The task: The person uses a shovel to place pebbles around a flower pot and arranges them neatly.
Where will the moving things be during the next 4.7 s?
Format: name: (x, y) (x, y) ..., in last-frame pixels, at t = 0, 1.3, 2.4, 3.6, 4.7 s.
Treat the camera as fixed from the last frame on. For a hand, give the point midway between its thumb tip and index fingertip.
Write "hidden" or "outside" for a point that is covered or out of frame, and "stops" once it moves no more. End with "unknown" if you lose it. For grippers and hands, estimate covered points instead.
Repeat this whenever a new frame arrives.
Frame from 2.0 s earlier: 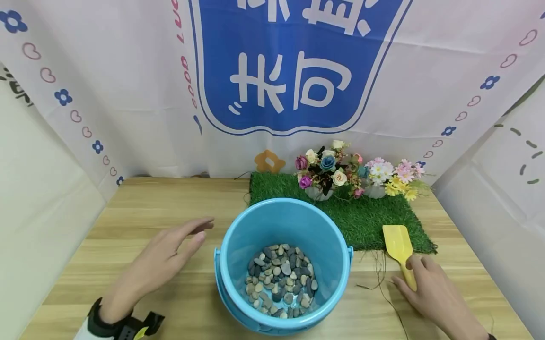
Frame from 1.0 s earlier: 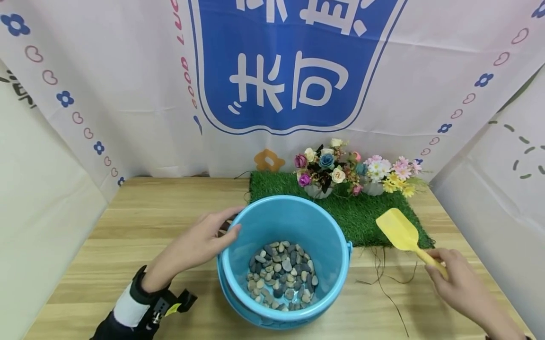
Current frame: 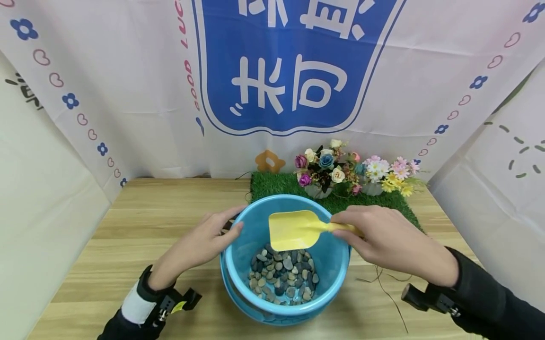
yellow plastic shovel: (308, 229) (288, 264) (278, 252) (276, 254) (274, 268)
right hand: (323, 230) (295, 244) (287, 233) (284, 234) (279, 248)

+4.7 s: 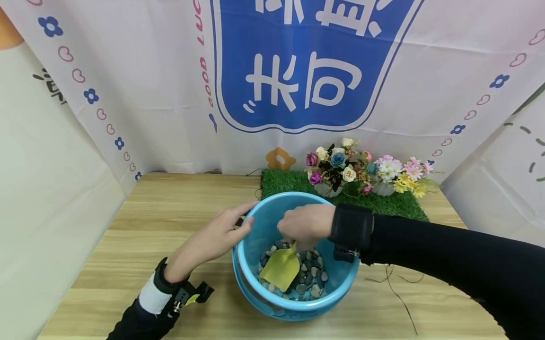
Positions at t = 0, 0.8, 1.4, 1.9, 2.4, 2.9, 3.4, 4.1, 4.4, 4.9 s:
yellow plastic shovel: (284, 263) (295, 253) (297, 256) (295, 260) (290, 270) (292, 268) (296, 264) (297, 261) (299, 259) (306, 250)
scoop of grey and white pebbles: hidden hidden hidden hidden (282, 292) (282, 289) (281, 286) (280, 283) (281, 281) (281, 267)
right hand: (289, 245) (286, 233) (296, 238) (296, 245) (298, 251) (303, 247) (310, 240) (316, 242) (319, 241) (327, 240)

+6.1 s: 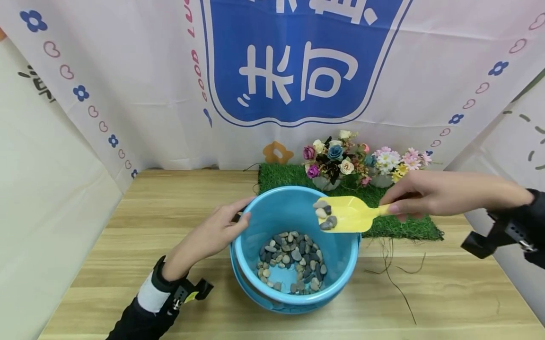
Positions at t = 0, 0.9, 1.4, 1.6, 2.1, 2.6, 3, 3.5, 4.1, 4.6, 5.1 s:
yellow plastic shovel: (359, 213) (427, 217) (427, 220) (427, 220) (425, 220) (423, 219) (420, 217) (420, 214) (423, 215) (429, 221) (420, 210)
scoop of grey and white pebbles: (325, 215) (397, 205) (402, 205) stops
right hand: (382, 215) (443, 228) (439, 231) (435, 231) (433, 233) (432, 232) (427, 229) (425, 224) (428, 222) (437, 229) (431, 222)

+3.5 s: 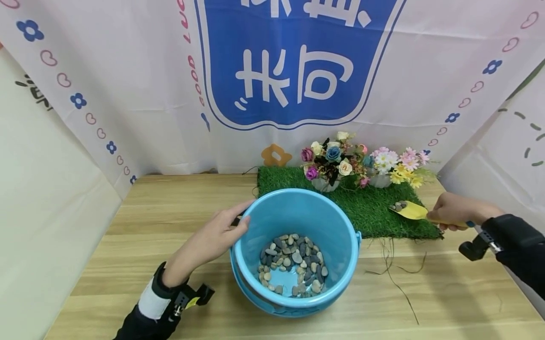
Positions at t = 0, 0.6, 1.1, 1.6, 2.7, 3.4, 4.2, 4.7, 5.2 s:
yellow plastic shovel: (419, 213) (422, 215) (428, 220) (420, 209) (342, 200) (301, 238) (290, 253) (287, 255) (291, 261)
right hand: (425, 223) (427, 221) (437, 228) (430, 221) (362, 204) (312, 232) (291, 234) (287, 236) (287, 238)

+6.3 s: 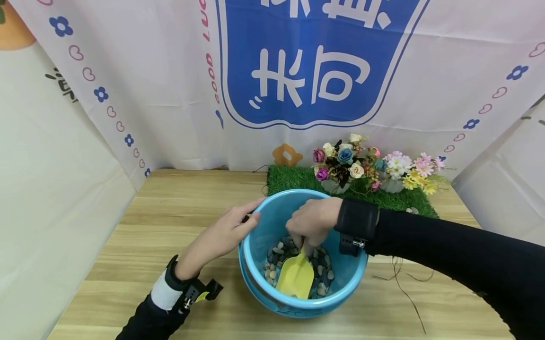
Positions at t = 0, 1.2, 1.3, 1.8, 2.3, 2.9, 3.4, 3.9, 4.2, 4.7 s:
yellow plastic shovel: (298, 270) (297, 263) (297, 263) (300, 260) (304, 255) (315, 242) (332, 230) (353, 213) (372, 202) (407, 199)
small scoop of grey pebbles: hidden (292, 293) (292, 293) (291, 290) (291, 284) (298, 267) (308, 250) (326, 227) (343, 211) (376, 199)
right hand: (301, 248) (309, 240) (310, 239) (317, 239) (325, 233) (335, 228) (352, 220) (381, 209) (397, 204) (434, 206)

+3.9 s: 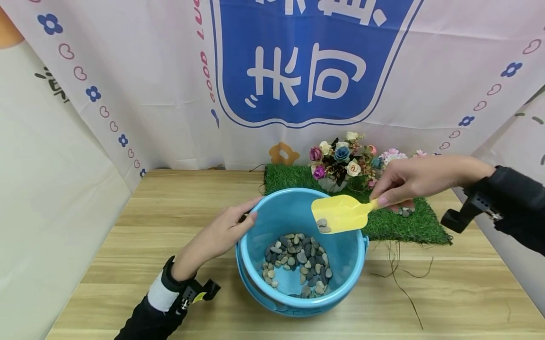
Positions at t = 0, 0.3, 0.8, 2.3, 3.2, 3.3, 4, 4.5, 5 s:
yellow plastic shovel: (350, 212) (369, 201) (404, 197) (419, 220) (418, 219) (417, 218) (415, 215) (430, 216) (414, 202)
small scoop of grey pebbles: (324, 226) (340, 209) (372, 197) (392, 213) stops
right hand: (378, 208) (394, 202) (431, 204) (434, 230) (428, 229) (426, 227) (423, 219) (442, 224) (433, 212)

